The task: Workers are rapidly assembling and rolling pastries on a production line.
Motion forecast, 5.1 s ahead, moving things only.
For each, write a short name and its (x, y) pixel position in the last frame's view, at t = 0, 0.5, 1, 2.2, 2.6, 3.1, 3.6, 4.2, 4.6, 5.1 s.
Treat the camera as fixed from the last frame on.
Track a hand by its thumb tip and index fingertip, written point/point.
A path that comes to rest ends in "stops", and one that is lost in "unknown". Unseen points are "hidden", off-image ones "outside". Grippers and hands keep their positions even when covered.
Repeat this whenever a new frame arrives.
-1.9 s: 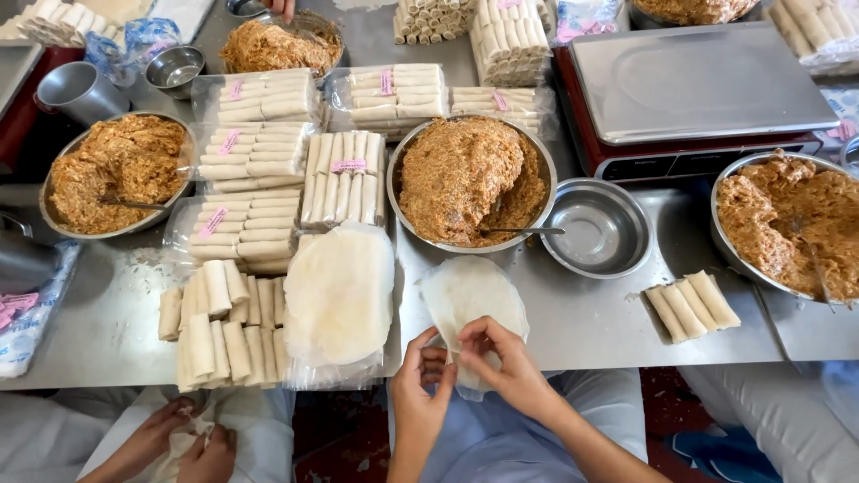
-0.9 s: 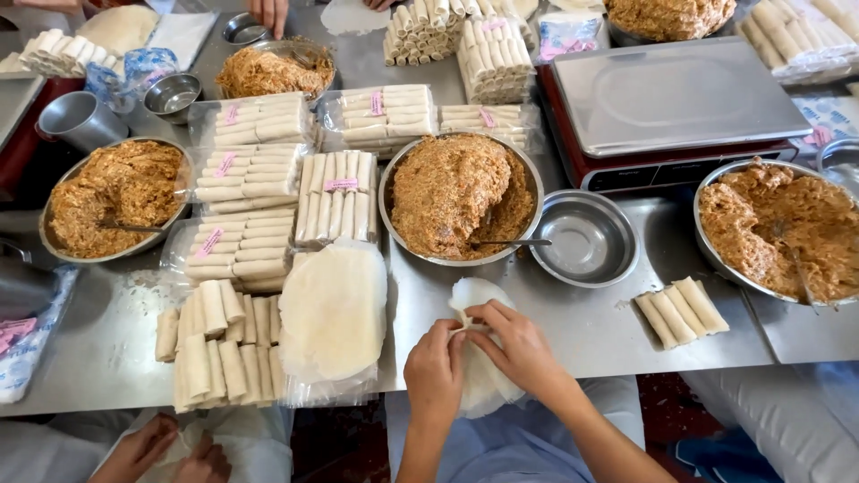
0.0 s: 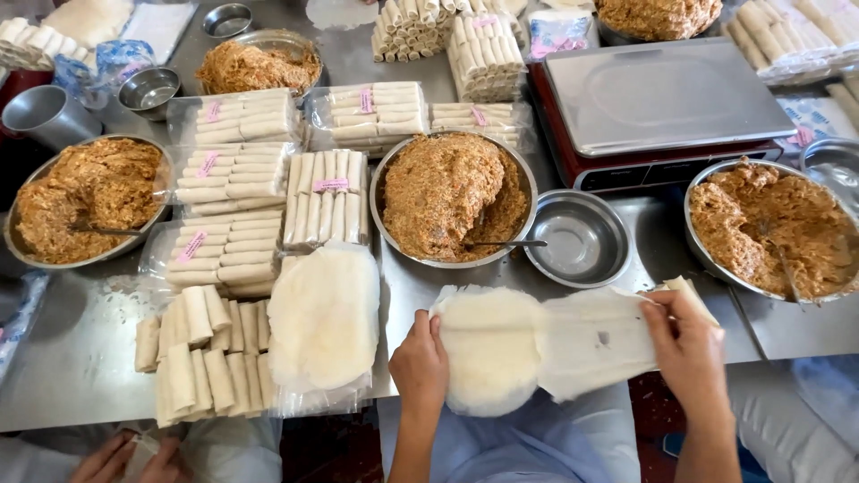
thin round pastry wrapper: (486, 352) (483, 340) (474, 347) (460, 344) (476, 343) (536, 327) (627, 335) (637, 373) (602, 348) (492, 341)
thin round pastry wrapper: (599, 342) (589, 415) (323, 325) (325, 321) (325, 321) (325, 321) (325, 321) (325, 321) hidden hidden
thin round pastry wrapper: hidden hidden hidden hidden hidden (456, 348) (479, 340) (452, 314) (326, 317) (326, 317)
left hand: (435, 321)/(430, 331) (431, 330)/(433, 327) (426, 354)/(436, 330) (447, 360)/(414, 324) (455, 350)/(434, 328) (419, 359)/(428, 325) (424, 359)/(434, 323) (399, 311)/(398, 268) (408, 354)/(395, 319) (451, 388)/(438, 353)
right hand: (646, 309)/(645, 311) (549, 372)/(533, 375) (324, 245)/(307, 230) (471, 365)/(481, 369) (470, 334)/(470, 315) (566, 325)/(550, 293) (685, 339)/(674, 294) (679, 362)/(659, 324) (598, 357)/(584, 314) (485, 379)/(474, 366)

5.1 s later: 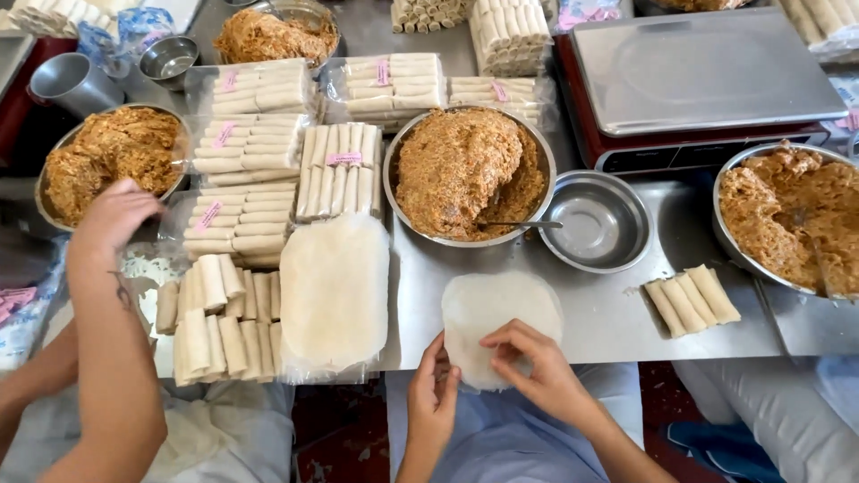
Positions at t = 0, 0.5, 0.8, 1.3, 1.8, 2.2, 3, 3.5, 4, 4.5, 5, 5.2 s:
thin round pastry wrapper: (499, 322) (500, 321) (500, 317) (500, 390) (489, 333) (496, 315) (496, 319) (500, 318) (504, 321) (504, 329) (494, 334) (502, 333)
left hand: (456, 366)/(445, 331) (453, 371)/(443, 332) (447, 365)/(434, 329) (475, 374)/(488, 340) (452, 375)/(431, 338) (453, 369)/(446, 348) (458, 371)/(455, 374) (461, 372)/(461, 377) (473, 358)/(452, 349) (455, 348)/(468, 338) (469, 331)/(457, 303) (469, 320)/(480, 313)
right hand: (491, 358)/(480, 346) (472, 383)/(471, 367) (480, 359)/(472, 348) (493, 353)/(490, 336) (518, 286)/(513, 279) (466, 368)/(474, 357) (469, 356)/(473, 361) (463, 360)/(468, 359) (474, 364)/(476, 365) (476, 337)/(475, 314) (521, 336)/(490, 316) (515, 318)/(512, 304)

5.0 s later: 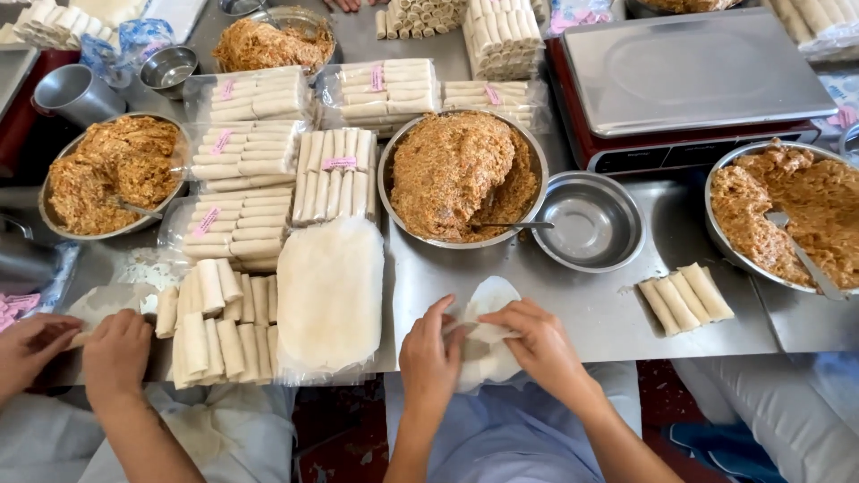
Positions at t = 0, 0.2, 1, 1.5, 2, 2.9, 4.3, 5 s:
thin round pastry wrapper: (489, 335) (497, 334) (486, 322) (477, 318) (491, 329) stops
thin round pastry wrapper: hidden hidden (567, 339) (609, 364) (355, 336) (329, 297) stops
left hand: (463, 332)/(451, 304) (464, 321)/(474, 314) (450, 290)/(448, 293) (441, 292)/(436, 293) (177, 340)/(171, 310) (432, 343)/(437, 320) (464, 352)/(456, 328) (468, 341)/(471, 333)
right hand: (515, 337)/(484, 317) (509, 319)/(506, 305) (605, 308)/(600, 305) (607, 344)/(605, 362) (302, 289)/(332, 299) (511, 287)/(507, 279) (475, 339)/(475, 331) (480, 338)/(477, 336)

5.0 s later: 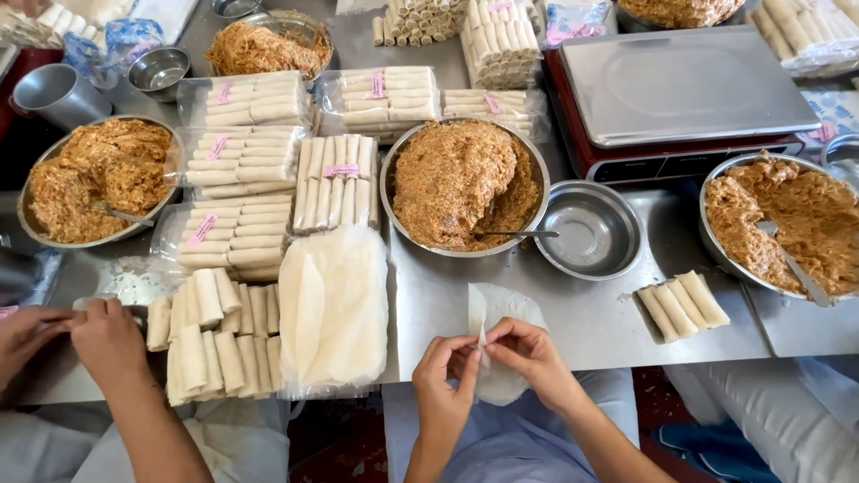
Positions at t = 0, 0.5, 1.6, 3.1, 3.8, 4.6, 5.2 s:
thin round pastry wrapper: (502, 338) (503, 341) (473, 324) (475, 345) (484, 348) (501, 337) (559, 324)
left hand: (477, 349)/(479, 341) (469, 357)/(460, 329) (462, 382)/(449, 368) (439, 341)/(444, 340) (442, 339)/(451, 320) (446, 321)/(442, 320) (375, 335)/(400, 338)
right hand: (487, 346)/(484, 343) (489, 332)/(491, 333) (479, 373)/(476, 374) (480, 324)/(476, 323) (501, 323)/(485, 314) (530, 292)/(533, 305) (588, 296)/(584, 302)

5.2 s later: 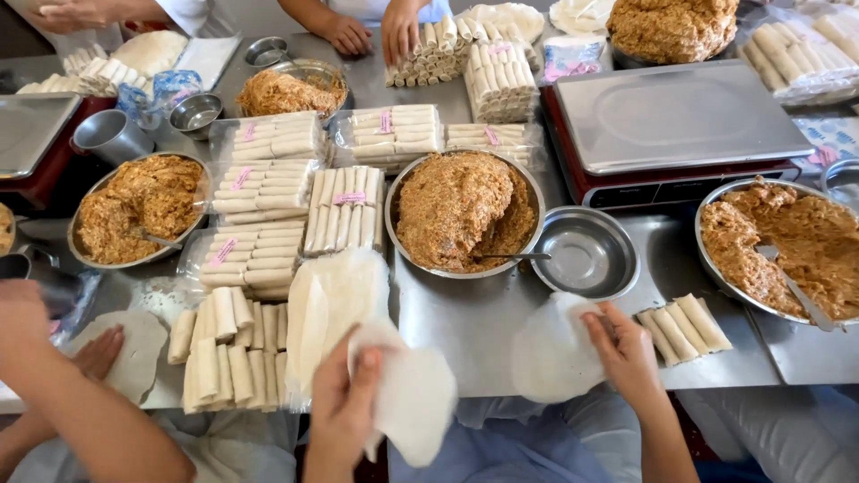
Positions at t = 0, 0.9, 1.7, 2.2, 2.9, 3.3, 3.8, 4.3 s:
thin round pastry wrapper: (558, 349) (506, 361) (489, 345) (500, 346) (496, 350) stops
thin round pastry wrapper: (407, 392) (341, 332) stops
left hand: (371, 351)/(396, 357) (482, 354)/(483, 346) (460, 355)/(454, 331) (463, 336)/(454, 315) (448, 332)/(456, 321) (499, 406)/(503, 406) (464, 360)/(459, 335) (460, 348)/(457, 329)
right hand: (586, 321)/(583, 328) (521, 356)/(510, 326) (496, 329)/(490, 301) (478, 342)/(477, 300) (536, 335)/(528, 326) (521, 333)/(515, 312) (477, 335)/(479, 293) (512, 271)/(509, 253)

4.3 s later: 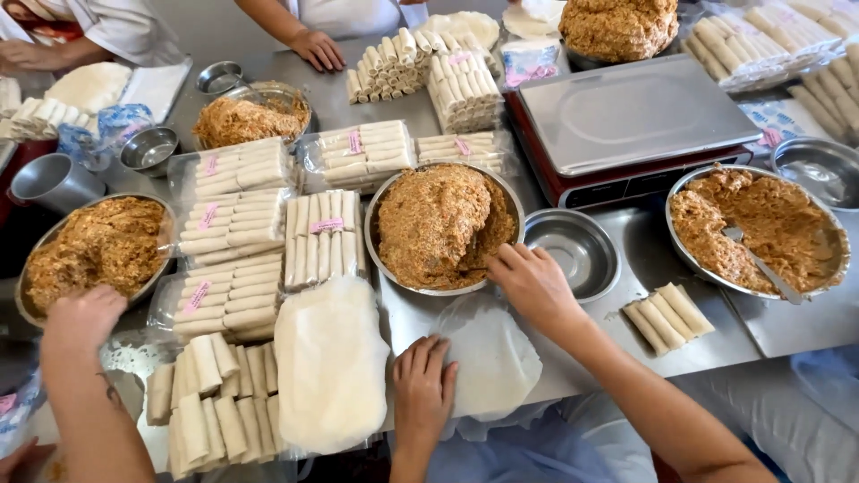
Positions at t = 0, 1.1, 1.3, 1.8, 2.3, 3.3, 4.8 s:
metal filling spoon: (483, 262) (486, 229) (493, 224) (480, 232) (487, 205) (479, 236) (517, 358)
left hand: (455, 363)/(448, 343) (449, 361)/(447, 347) (450, 362)/(447, 347) (449, 361)/(446, 347) (449, 361)/(446, 346) (451, 361)/(447, 347) (499, 385)/(489, 368)
right hand: (496, 278)/(491, 261) (518, 231)/(501, 228) (528, 230)/(508, 224) (516, 229)/(495, 228) (518, 205)/(507, 205) (501, 245)/(489, 238) (535, 354)/(529, 351)

